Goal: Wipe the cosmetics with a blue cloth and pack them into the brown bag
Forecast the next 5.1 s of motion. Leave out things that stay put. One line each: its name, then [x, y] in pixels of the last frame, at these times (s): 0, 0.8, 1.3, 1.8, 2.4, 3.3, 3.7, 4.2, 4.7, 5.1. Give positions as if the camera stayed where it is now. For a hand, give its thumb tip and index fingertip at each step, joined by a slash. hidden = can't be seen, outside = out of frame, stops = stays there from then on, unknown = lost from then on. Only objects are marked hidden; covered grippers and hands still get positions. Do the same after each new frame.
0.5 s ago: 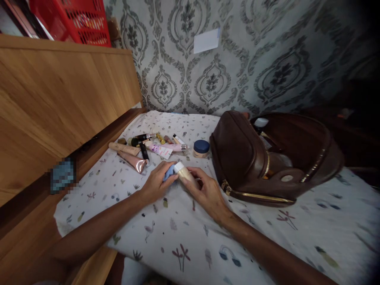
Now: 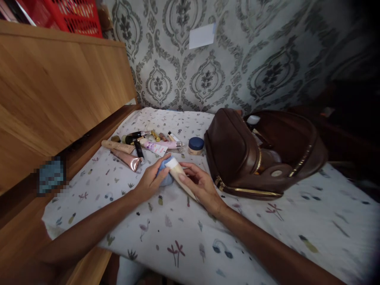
light blue cloth: [166, 172] [177, 178] [159, 176] [154, 167] [169, 161] [155, 177] [163, 196] [183, 184] [221, 177] [250, 147]
cream tube with white cap: [180, 176] [186, 176] [181, 170] [176, 165] [180, 169] [181, 174] [185, 175] [212, 176] [331, 153] outside
left hand: [167, 167]/[171, 154] [185, 203]/[180, 160] [172, 169]/[167, 167] [158, 158]/[154, 148] [169, 172]/[176, 156] [170, 162]/[165, 172] [188, 180]/[174, 189] [203, 169]/[185, 152] [248, 147]/[219, 154] [273, 153]/[254, 137]
right hand: [177, 175]/[176, 165] [179, 173]/[186, 161] [196, 161]/[190, 159] [188, 166]/[186, 164] [184, 170]/[184, 169] [176, 185]/[179, 166] [176, 184]/[179, 175] [210, 194]/[219, 187] [362, 164]/[332, 152] outside

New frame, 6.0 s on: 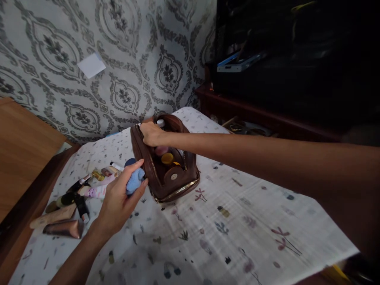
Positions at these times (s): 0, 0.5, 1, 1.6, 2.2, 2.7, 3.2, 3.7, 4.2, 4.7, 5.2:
light blue cloth: [135, 180] [135, 182] [134, 181] [124, 205] [115, 182] [111, 212] [105, 219] [107, 215] [110, 205] [111, 202] [106, 209]
pale pink tube with silver cap: [109, 180] [109, 180] [109, 180] [109, 180] [115, 176] [109, 191] [113, 196] [124, 204] [120, 203] [120, 201] [118, 199]
left hand: [145, 179]/[144, 161] [144, 180]/[143, 161] [143, 180]/[142, 162] [127, 198]/[124, 208] [114, 184]/[115, 172] [112, 211]/[121, 196] [108, 214]/[113, 203] [112, 217]/[110, 198] [112, 206]/[116, 191] [111, 205]/[114, 191] [105, 210]/[107, 193]
right hand: [148, 142]/[143, 139] [141, 142]/[144, 141] [138, 119]/[142, 128] [135, 229]/[132, 226] [128, 208]/[122, 207] [127, 209]/[122, 198] [124, 214]/[121, 200] [124, 215]/[120, 205] [120, 212]/[120, 205] [123, 210]/[120, 205] [124, 212]/[118, 204]

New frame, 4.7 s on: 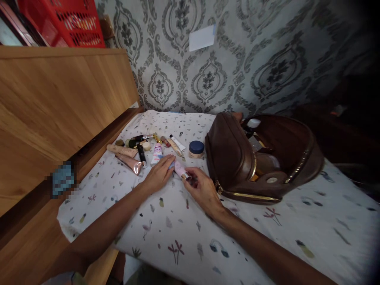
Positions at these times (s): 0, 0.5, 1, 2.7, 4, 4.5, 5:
light blue cloth: [172, 165] [171, 168] [169, 175] [188, 197] hidden [172, 172] [173, 171]
pale pink tube with silver cap: [180, 169] [185, 167] [190, 175] [183, 177] [206, 183] [211, 181] [250, 182]
left hand: [173, 168]/[176, 158] [171, 168]/[174, 157] [172, 162]/[173, 161] [199, 163]/[196, 169] unknown
right hand: [185, 178]/[183, 172] [187, 180]/[185, 171] [183, 187]/[181, 180] [185, 194]/[189, 186] [202, 186]/[195, 171] [205, 183]/[200, 168] [250, 179]/[235, 168]

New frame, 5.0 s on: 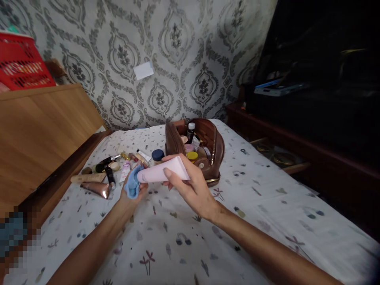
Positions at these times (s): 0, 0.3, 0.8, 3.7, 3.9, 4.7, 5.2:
light blue cloth: [133, 182] [140, 181] [169, 156] [159, 184] [151, 191] [151, 179] [154, 178]
pale pink tube with silver cap: [164, 171] [177, 170] [233, 139] [190, 140] stops
left hand: [139, 165]/[145, 167] [146, 163]/[151, 164] [170, 155]/[182, 149] [163, 177]/[167, 165] [152, 180]/[157, 172] [160, 163]/[159, 150] [163, 160]/[160, 152]
right hand: [165, 169]/[162, 164] [191, 160]/[181, 161] [250, 129]/[235, 134] [187, 133]/[187, 131] [183, 128]/[183, 124] [153, 193]/[147, 193] [154, 193]/[148, 194]

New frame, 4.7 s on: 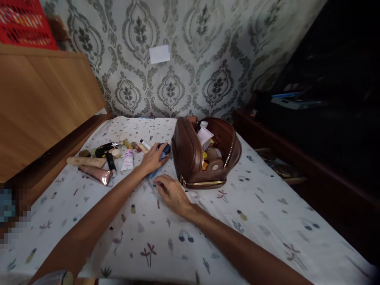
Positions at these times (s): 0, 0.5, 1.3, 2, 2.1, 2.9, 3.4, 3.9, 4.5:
light blue cloth: [154, 171] [157, 170] [143, 183] [146, 184] [146, 183] [147, 183] [143, 181] [145, 171] [148, 175]
beige jar with navy lid: [165, 150] [165, 150] [155, 182] [161, 181] [160, 180] [161, 181] [159, 181] [157, 182] [156, 186]
left hand: [165, 156]/[166, 143] [169, 154]/[166, 145] [153, 179]/[153, 172] [154, 186]/[156, 173] [152, 186]/[155, 173] [154, 187]/[157, 173] [148, 192]/[150, 169] [147, 175]/[152, 166] [153, 177]/[148, 181]
right hand: [158, 186]/[152, 185] [158, 186]/[152, 186] [153, 190]/[154, 174] [222, 167]/[212, 160] [226, 175]/[216, 167] [227, 178]/[220, 166] [163, 194]/[165, 169] [153, 189]/[156, 176] [153, 192]/[157, 176]

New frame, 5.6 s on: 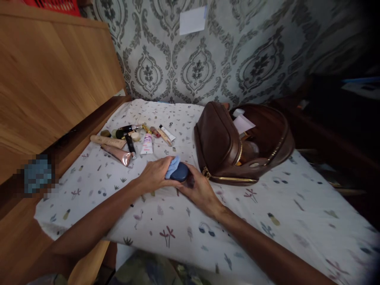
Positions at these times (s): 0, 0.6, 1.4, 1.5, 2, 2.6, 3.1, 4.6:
light blue cloth: [173, 166] [168, 168] [169, 181] [170, 181] [167, 174] [168, 173] [160, 179] [216, 158]
beige jar with navy lid: [180, 173] [183, 173] [186, 174] [187, 174] [188, 173] [188, 174] [189, 179] [280, 143]
left hand: [183, 184]/[174, 163] [177, 173]/[170, 166] [183, 175]/[181, 169] [182, 174]/[179, 172] [181, 171]/[171, 175] [179, 170]/[171, 172] [169, 175]/[160, 179] [230, 155]/[221, 160]
right hand: [174, 182]/[178, 164] [176, 182]/[184, 164] [179, 182]/[190, 163] [180, 182]/[190, 163] [180, 180]/[187, 160] [180, 179]/[188, 162] [182, 185]/[189, 165] [259, 159]/[294, 128]

